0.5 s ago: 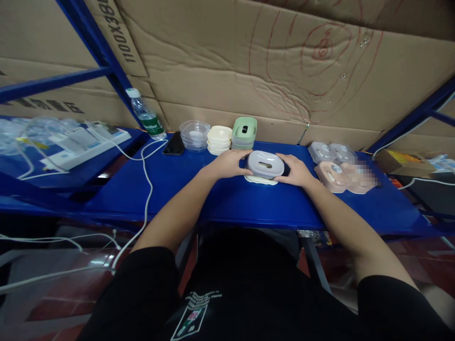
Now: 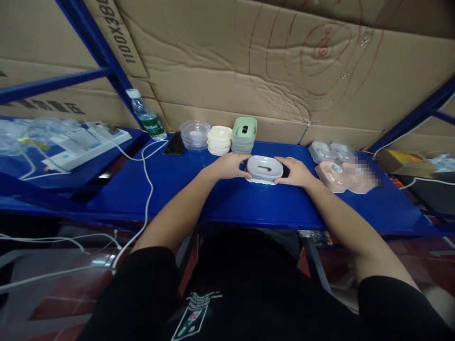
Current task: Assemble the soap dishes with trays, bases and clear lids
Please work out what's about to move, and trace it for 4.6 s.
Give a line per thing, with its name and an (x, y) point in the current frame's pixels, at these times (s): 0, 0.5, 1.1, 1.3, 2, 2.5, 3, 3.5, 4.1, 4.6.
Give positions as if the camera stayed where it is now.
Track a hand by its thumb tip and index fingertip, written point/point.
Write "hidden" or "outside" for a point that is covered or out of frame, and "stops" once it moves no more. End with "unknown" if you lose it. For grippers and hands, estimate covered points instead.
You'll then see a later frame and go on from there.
clear plastic lid: (195, 130) (195, 130) (195, 130) (195, 130) (195, 130) (195, 130) (196, 129) (182, 101) (265, 158) (263, 162)
left hand: (250, 178)/(256, 160) (250, 179)/(255, 162) (248, 180)/(256, 161) (248, 180)/(256, 161) (249, 182)/(255, 165) (231, 139)/(227, 138) (202, 136)/(198, 137) (185, 114)/(180, 119) (254, 145)/(246, 155) (258, 154)/(255, 145)
right hand: (272, 184)/(271, 158) (272, 185)/(270, 160) (271, 186)/(269, 160) (270, 186)/(269, 160) (270, 188)/(269, 162) (270, 187)/(268, 161) (270, 186)/(268, 161) (270, 186)/(267, 161) (271, 175)/(284, 139) (271, 180)/(272, 151)

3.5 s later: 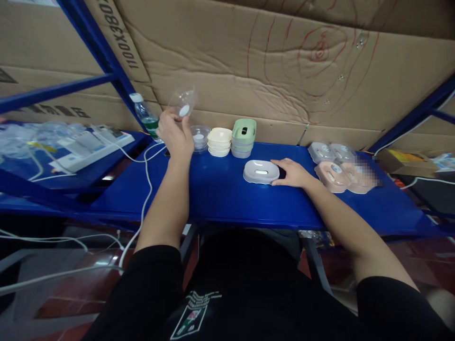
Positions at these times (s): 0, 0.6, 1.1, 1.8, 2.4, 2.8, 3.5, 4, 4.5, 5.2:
grey slotted soap tray: (261, 171) (261, 173) (261, 173) (261, 173) (261, 172) (262, 172) (276, 158) (293, 153) (299, 151) (301, 150)
clear plastic lid: (183, 104) (264, 159) (262, 163) (263, 166) (262, 169) (262, 168) (275, 155) (293, 150) (298, 148) (301, 147)
left hand: (186, 116)/(181, 122) (253, 146)/(246, 156) (257, 154)/(254, 146) (253, 178)/(253, 155) (250, 182)/(253, 158) (251, 181)/(253, 158) (252, 178)/(252, 159) (252, 178)/(252, 160) (252, 178)/(252, 160) (252, 174)/(254, 159)
right hand: (270, 187)/(267, 162) (271, 176)/(283, 139) (270, 180)/(272, 152) (272, 179)/(269, 158) (271, 180)/(269, 160) (272, 180)/(269, 158) (277, 164)/(280, 152) (284, 163)/(290, 148) (285, 161)/(294, 147) (285, 161)/(298, 142)

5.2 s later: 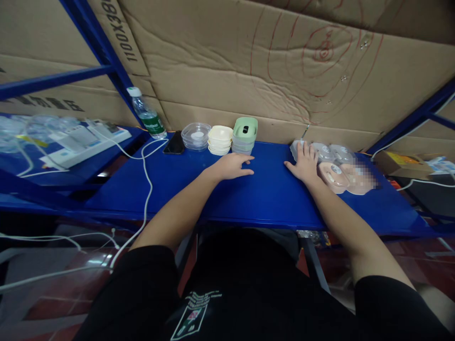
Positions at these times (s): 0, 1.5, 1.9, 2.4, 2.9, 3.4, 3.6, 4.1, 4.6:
cream soap dish base: (220, 134) (220, 128) (225, 115) (268, 158) (263, 170) stops
green slotted soap tray: (245, 128) (245, 128) (245, 128) (245, 128) (245, 128) (245, 128) (246, 128) (245, 126) (256, 117)
left hand: (252, 173)/(254, 159) (217, 137)/(218, 133) (210, 121)/(207, 120) (259, 152)/(254, 152) (251, 165)/(246, 168) (248, 154)/(248, 148) (243, 147)/(246, 134) (240, 142)/(244, 142) (244, 143)/(251, 144)
right hand: (285, 161)/(298, 143) (279, 163)/(283, 143) (277, 164)/(284, 140) (271, 176)/(276, 146) (270, 185)/(265, 159) (270, 184)/(261, 166) stops

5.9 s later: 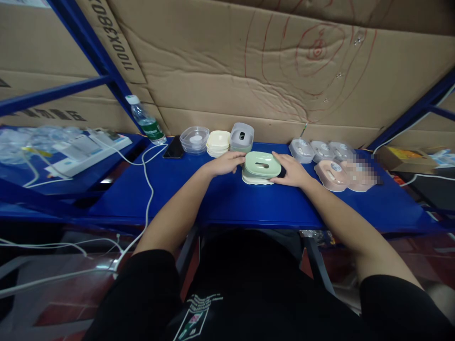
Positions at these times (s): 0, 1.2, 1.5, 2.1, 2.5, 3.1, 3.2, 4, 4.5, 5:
green slotted soap tray: (262, 165) (259, 172) stops
clear plastic lid: (195, 136) (195, 136) (195, 136) (197, 134) (198, 135) (217, 118) (223, 113) (260, 163) (259, 167) (259, 170)
left hand: (247, 160)/(252, 161) (249, 174)/(244, 175) (236, 150)/(235, 148) (205, 141)/(199, 142) (201, 142)/(199, 143) unknown
right hand: (269, 183)/(269, 151) (268, 189)/(265, 160) (269, 189)/(264, 160) (269, 187)/(264, 160) (269, 187)/(264, 160) (271, 180)/(269, 152) (272, 176)/(275, 145) (271, 177)/(270, 151) (272, 179)/(269, 156) (271, 182)/(267, 161)

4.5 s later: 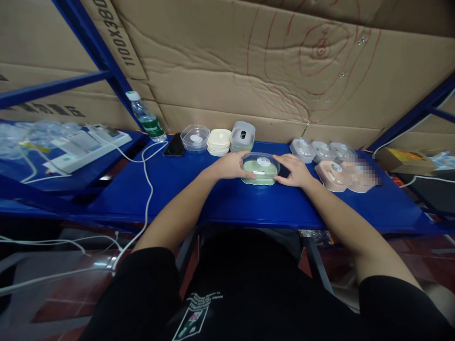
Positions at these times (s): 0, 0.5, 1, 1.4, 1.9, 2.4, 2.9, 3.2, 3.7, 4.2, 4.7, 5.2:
green slotted soap tray: (259, 173) (259, 173) (260, 172) (260, 173) (266, 172) (273, 166) (276, 158) (277, 156) (282, 152) (285, 147) stops
clear plastic lid: (260, 166) (260, 169) (260, 169) (261, 170) (267, 168) (273, 162) (276, 155) (277, 153) (282, 149) (284, 145) stops
left hand: (254, 178)/(252, 155) (252, 183)/(251, 164) (251, 183)/(249, 168) (253, 183)/(249, 169) (254, 177)/(252, 167) (253, 177)/(250, 165) (252, 177)/(250, 164) (252, 177)/(250, 164) (251, 177)/(249, 164) (226, 140)/(224, 134) (222, 150)/(221, 144) (220, 149)/(220, 146)
right hand: (273, 178)/(270, 155) (271, 181)/(267, 160) (271, 183)/(267, 162) (270, 183)/(265, 161) (273, 179)/(270, 162) (271, 174)/(270, 161) (281, 171)/(273, 157) (281, 166)/(273, 158) (278, 165)/(277, 151) stops

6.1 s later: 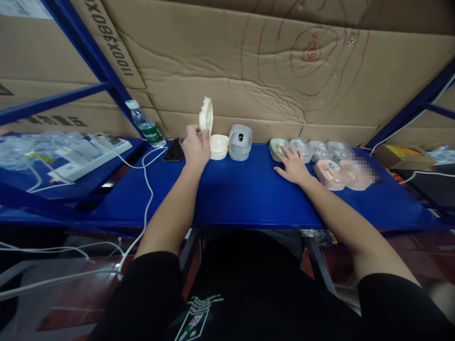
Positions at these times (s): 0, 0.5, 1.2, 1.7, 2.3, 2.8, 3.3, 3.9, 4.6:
cream soap dish base: (206, 117) (256, 163) (252, 177) (252, 177) (250, 181) (250, 181) (250, 181) (250, 181) hidden
grey slotted soap tray: (240, 135) (240, 135) (240, 135) (241, 136) (249, 128) (266, 158) (257, 166) (254, 173) (253, 177)
left hand: (205, 132)/(202, 131) (247, 155)/(238, 157) (239, 165)/(234, 167) (233, 151)/(234, 143) (237, 147)/(235, 145) (254, 163)/(246, 169) (240, 170)/(247, 158) (238, 181)/(242, 175) (232, 168)/(232, 161)
right hand: (275, 167)/(274, 153) (267, 178)/(269, 149) (267, 187)/(258, 169) (266, 189)/(258, 167) (267, 179)/(264, 154) (271, 172)/(279, 142) (268, 184)/(266, 153) (266, 189)/(260, 163) (266, 188)/(259, 167)

